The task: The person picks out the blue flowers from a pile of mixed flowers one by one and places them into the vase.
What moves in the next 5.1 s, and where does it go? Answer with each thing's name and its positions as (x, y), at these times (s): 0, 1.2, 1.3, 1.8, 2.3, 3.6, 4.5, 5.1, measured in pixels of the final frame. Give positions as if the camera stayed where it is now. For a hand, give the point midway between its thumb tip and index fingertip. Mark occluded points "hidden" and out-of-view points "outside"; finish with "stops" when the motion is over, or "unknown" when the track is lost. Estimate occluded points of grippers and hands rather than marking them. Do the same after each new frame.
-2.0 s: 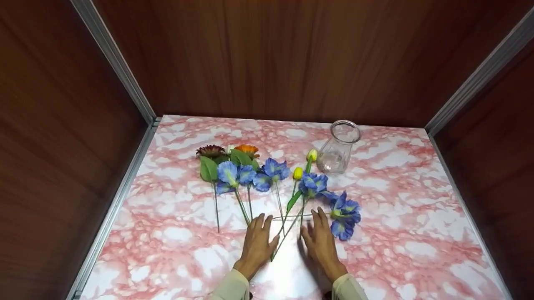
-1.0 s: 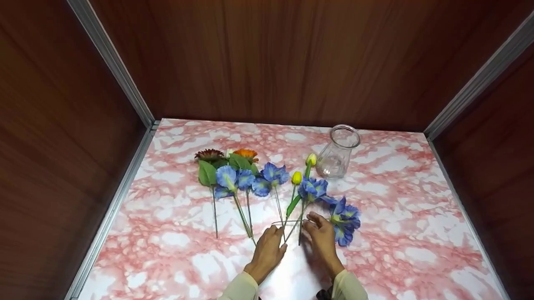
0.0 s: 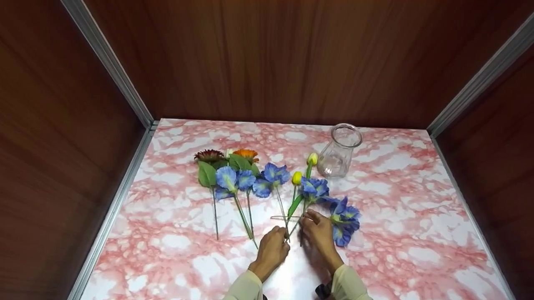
blue iris flower: (314, 190) (315, 188) (315, 188) (314, 183) (321, 180) (338, 170) (367, 165) (392, 161)
left hand: (290, 237) (289, 232) (289, 231) (288, 229) (289, 227) (296, 222) (297, 222) (300, 218)
right hand: (310, 211) (314, 208) (315, 208) (316, 205) (321, 193) (321, 187) (342, 176) (361, 169)

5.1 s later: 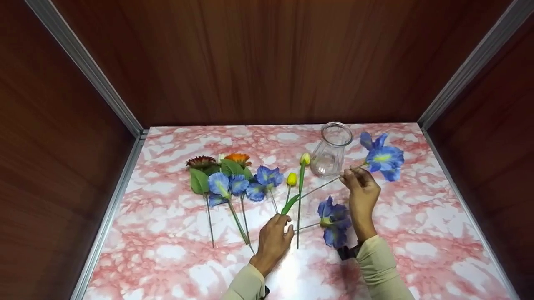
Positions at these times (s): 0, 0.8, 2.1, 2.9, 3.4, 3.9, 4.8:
blue iris flower: (382, 158) (411, 148) (446, 136) (451, 129) (437, 125) (411, 119) (368, 122)
left hand: (295, 221) (304, 206) (318, 177) (323, 164) (324, 158) (328, 152) (327, 151)
right hand: (352, 168) (374, 152) (401, 135) (406, 126) (395, 124) (377, 126) (352, 132)

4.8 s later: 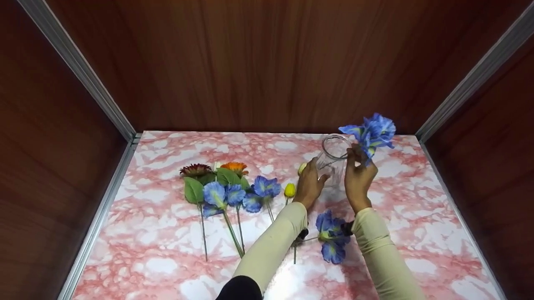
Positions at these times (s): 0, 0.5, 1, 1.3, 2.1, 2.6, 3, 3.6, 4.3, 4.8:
blue iris flower: (371, 136) (361, 141) (371, 139) (374, 137) (360, 148) (352, 155) stops
left hand: (326, 162) (325, 163) (325, 163) (325, 164) (323, 166) (321, 167) (319, 169) (316, 177) (310, 186) (303, 197)

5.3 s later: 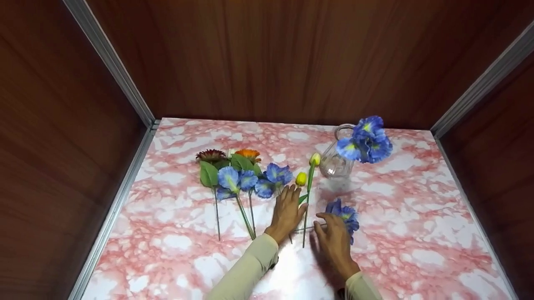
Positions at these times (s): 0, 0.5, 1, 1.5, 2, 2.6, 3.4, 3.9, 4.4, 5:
blue iris flower: (343, 217) (343, 217) (343, 217) (343, 217) (341, 219) (343, 212) (343, 180) (337, 170) (322, 156) (310, 132)
left hand: (307, 193) (306, 204) (306, 212) (307, 220) (308, 224) (310, 222) (321, 206) (320, 202) (317, 185) (314, 161)
right hand: (320, 215) (318, 223) (316, 227) (317, 228) (318, 227) (318, 228) (312, 228) (314, 220) (318, 210) (332, 188)

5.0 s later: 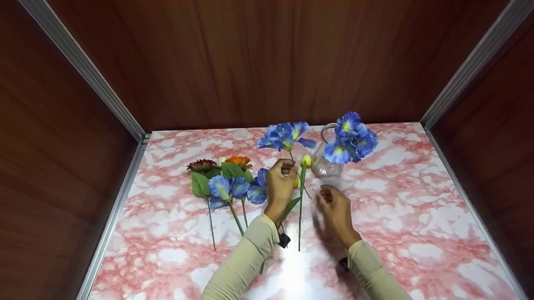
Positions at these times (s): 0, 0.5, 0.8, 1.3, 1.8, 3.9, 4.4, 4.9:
blue iris flower: (285, 137) (283, 131) (282, 132) (278, 129) (277, 126) (282, 121) (294, 125) (308, 122)
left hand: (301, 163) (299, 153) (297, 154) (293, 148) (292, 139) (302, 126) (311, 132) (322, 135)
right hand: (323, 188) (336, 170) (339, 166) (334, 163) (332, 160) stops

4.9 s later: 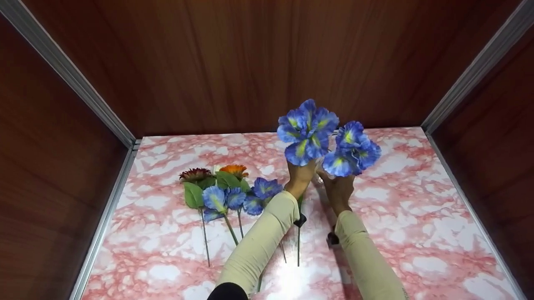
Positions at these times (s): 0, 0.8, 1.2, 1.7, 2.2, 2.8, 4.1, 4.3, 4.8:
blue iris flower: (307, 131) (316, 132) (321, 134) (326, 130) stops
left hand: (322, 144) (325, 147) (323, 149) (322, 147) (316, 151) (307, 160) (293, 176) (291, 181) (285, 197)
right hand: (330, 167) (332, 168) (330, 172) (334, 169) (334, 168) (334, 168) (327, 188) (320, 194) (306, 207)

